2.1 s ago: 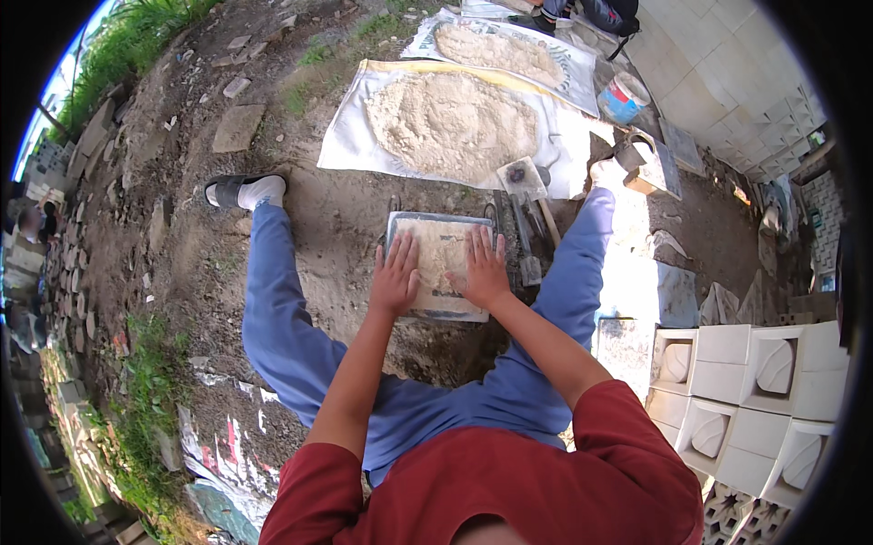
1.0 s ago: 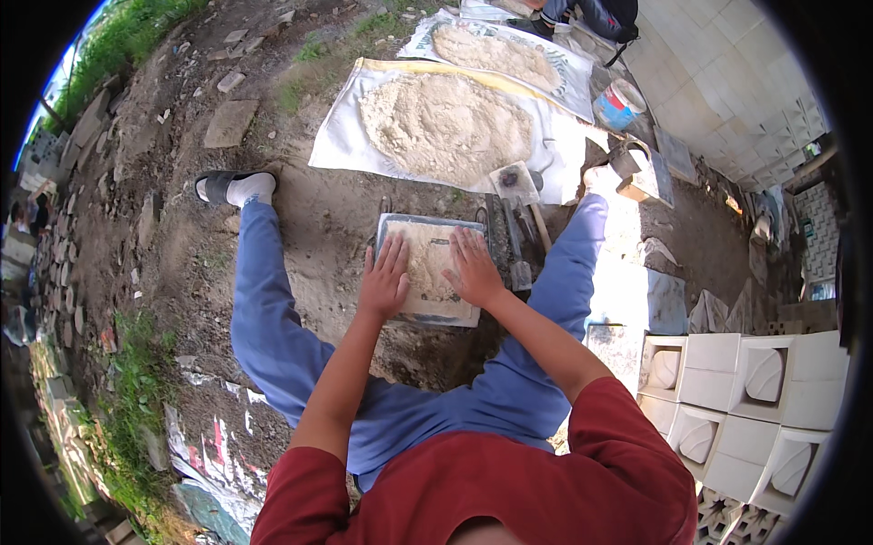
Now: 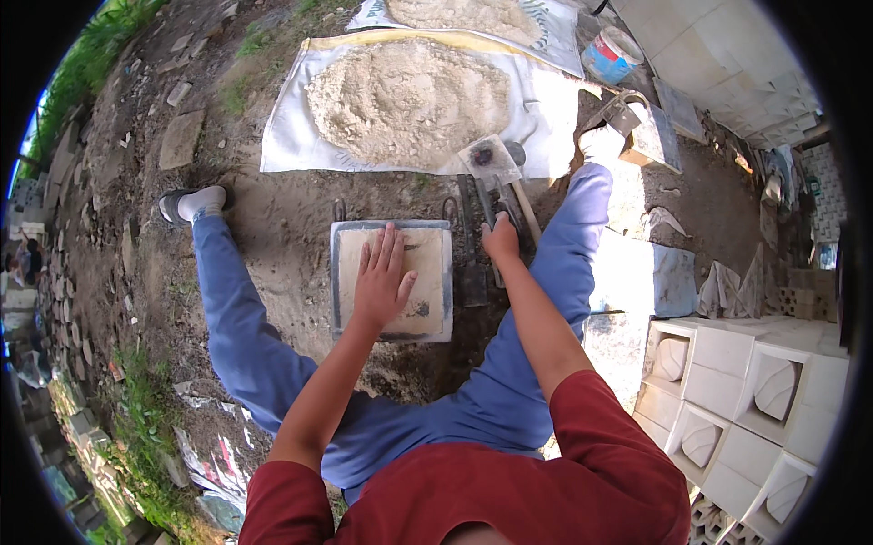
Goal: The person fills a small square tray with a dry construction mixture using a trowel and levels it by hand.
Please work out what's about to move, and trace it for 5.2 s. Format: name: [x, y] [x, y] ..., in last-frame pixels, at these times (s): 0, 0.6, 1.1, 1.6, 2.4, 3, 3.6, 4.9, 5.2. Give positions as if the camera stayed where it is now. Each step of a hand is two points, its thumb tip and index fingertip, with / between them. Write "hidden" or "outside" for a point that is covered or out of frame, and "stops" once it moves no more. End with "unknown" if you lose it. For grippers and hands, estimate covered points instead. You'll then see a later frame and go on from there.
metal tamper with block head: [494, 234] [502, 231] [393, 244] [385, 232] [372, 234] [381, 237] [403, 234] [525, 258] [447, 277]
left hand: [411, 270]/[398, 232] [391, 263]/[373, 230] [397, 262]/[377, 230] [401, 270]/[378, 230] [398, 271]/[376, 231] [397, 272]/[377, 231] [396, 271]/[383, 233] [410, 275]/[393, 238] [383, 285]/[363, 253]
right hand: [484, 225]/[496, 220] [508, 187]/[509, 222] [405, 209]/[424, 230] [401, 204]/[420, 222] [394, 207]/[416, 223] [398, 208]/[418, 225] [420, 206]/[438, 225] [505, 217]/[501, 238] [433, 225]/[442, 251]

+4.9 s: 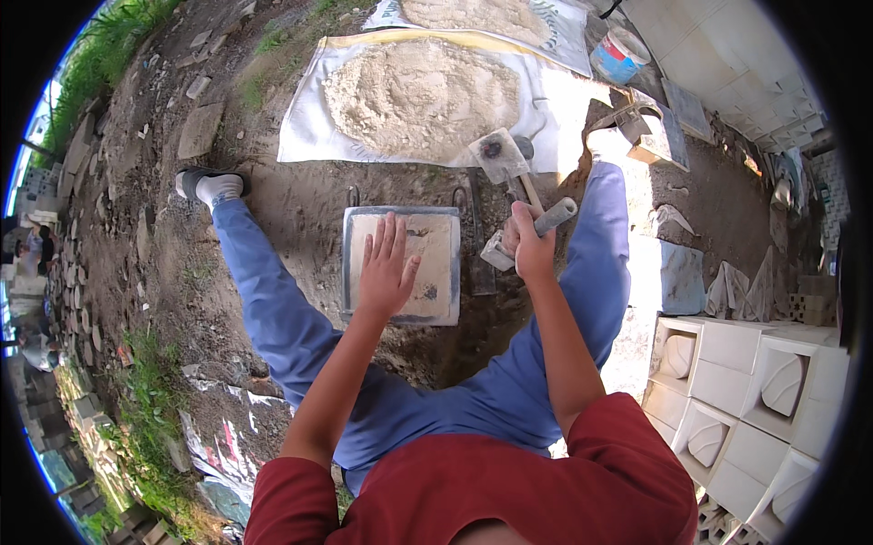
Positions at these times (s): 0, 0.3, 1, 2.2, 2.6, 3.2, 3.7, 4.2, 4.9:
metal tamper with block head: [527, 233] [440, 249] [383, 268] [520, 242] [522, 246] [498, 253] stops
square-bladed trowel: [501, 159] [501, 159] [501, 159] [501, 159] [501, 159] [498, 158] [437, 165] [381, 220] [483, 188]
left hand: [418, 259]/[402, 223] [392, 269]/[373, 238] [388, 268]/[376, 235] [401, 271]/[393, 230] [405, 281]/[400, 238] [380, 269]/[365, 238] [345, 264]/[327, 248] [341, 267]/[352, 269] [431, 297]/[401, 245]
right hand: [510, 202]/[506, 223] [440, 206]/[448, 231] [408, 234]/[411, 241] [511, 213]/[510, 234] [511, 221]/[522, 231] [500, 199]/[514, 195] [472, 190]/[484, 180] [416, 218]/[431, 215] [495, 206]/[506, 214]

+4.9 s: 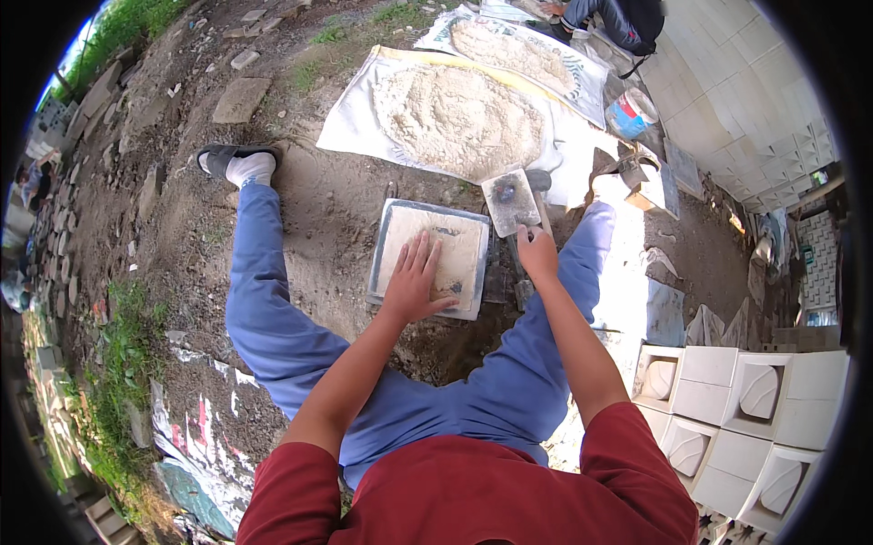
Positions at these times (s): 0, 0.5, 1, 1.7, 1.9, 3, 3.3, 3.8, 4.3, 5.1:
square-bladed trowel: [513, 206] [535, 220] stops
left hand: [456, 294]/[437, 240] [458, 279]/[454, 232] [400, 245]/[397, 220] [370, 241]/[372, 225] [369, 239]/[371, 222] [389, 249]/[381, 226] stops
right hand: [521, 224]/[527, 234] [533, 234]/[540, 243] [424, 284]/[457, 229] [427, 278]/[418, 261] [418, 279]/[407, 266] [415, 272]/[440, 225] [422, 277]/[412, 258] [443, 287]/[420, 272] [459, 279]/[428, 281] [452, 282]/[436, 276]

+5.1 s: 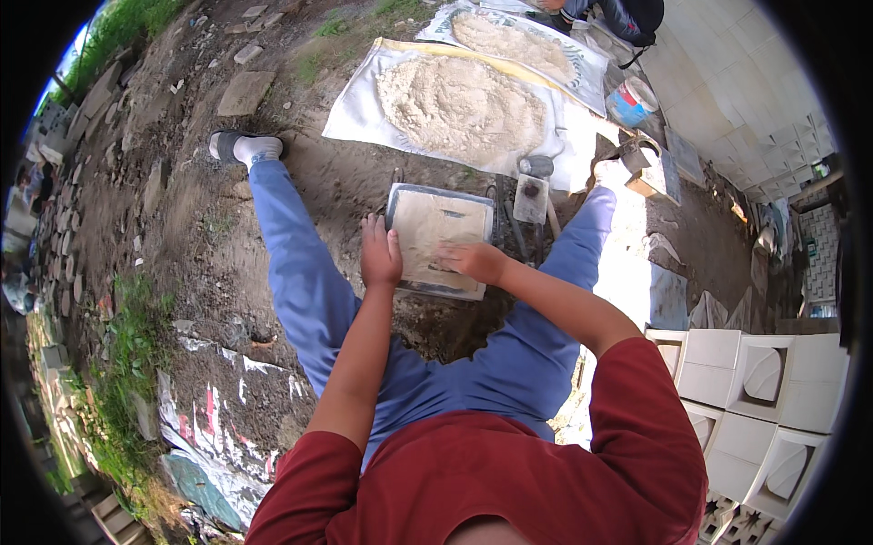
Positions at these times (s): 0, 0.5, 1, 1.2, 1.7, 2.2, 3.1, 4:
left hand: [393, 230]/[381, 216] [420, 213]/[406, 191] unknown
right hand: [455, 265]/[439, 259] [466, 179]/[460, 174] [476, 113]/[474, 122] [481, 132]/[478, 134] [510, 178]/[505, 183] [479, 210]/[485, 197] [416, 250]/[420, 212] [385, 287]/[382, 248]

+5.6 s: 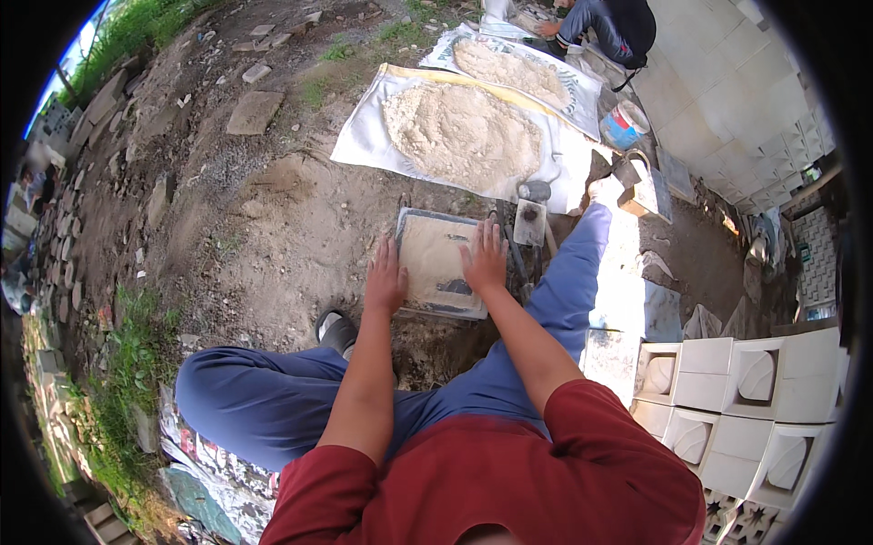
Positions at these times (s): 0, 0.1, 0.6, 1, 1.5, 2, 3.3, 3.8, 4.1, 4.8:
left hand: [404, 267]/[391, 238] [397, 265]/[380, 244] [311, 253]/[302, 251] [340, 267]/[325, 259] [406, 227]/[394, 202] [397, 279]/[373, 252] [385, 265]/[366, 247] [450, 280]/[445, 245] [426, 262]/[408, 235] [389, 242]/[385, 257]
right hand: [461, 247]/[481, 223] [463, 263]/[485, 238] [410, 288]/[429, 254] [389, 254]/[389, 221] [462, 252]/[478, 222] [459, 250]/[463, 218] [423, 283]/[424, 249] [500, 245]/[516, 225] [486, 249]/[494, 242] [484, 248]/[471, 264]

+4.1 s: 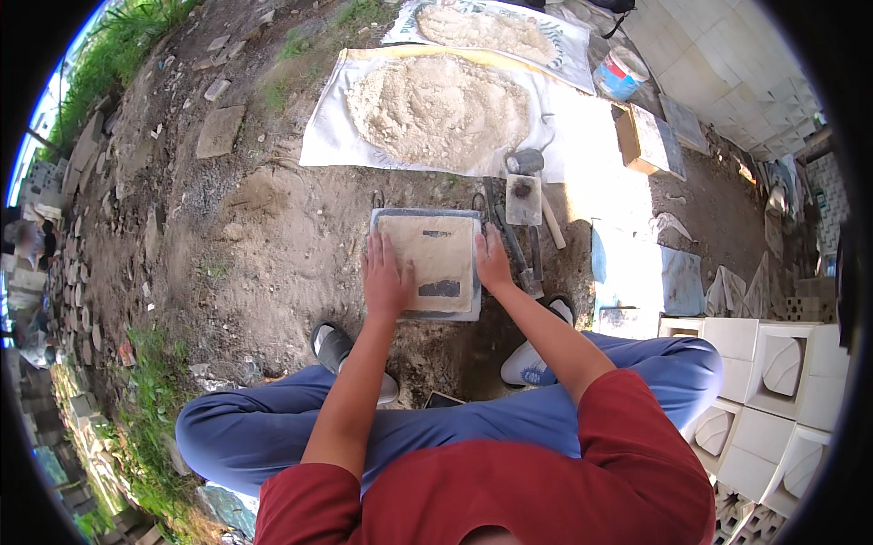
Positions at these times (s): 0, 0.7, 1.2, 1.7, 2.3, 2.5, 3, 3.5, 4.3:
left hand: [409, 260]/[386, 233] [369, 242]/[371, 255] [367, 237]/[367, 258] [360, 243]/[364, 260] [368, 253]/[375, 269] [359, 263]/[364, 276] [364, 270]/[375, 280] [375, 238]/[377, 245] [374, 214]/[381, 225]
right hand: [476, 233]/[486, 222] [475, 232]/[466, 248] [473, 231]/[469, 250] [469, 234]/[462, 251] [475, 239]/[475, 257] [467, 235]/[465, 254] [464, 241]/[474, 265] [476, 247]/[484, 272] [481, 259]/[490, 275]

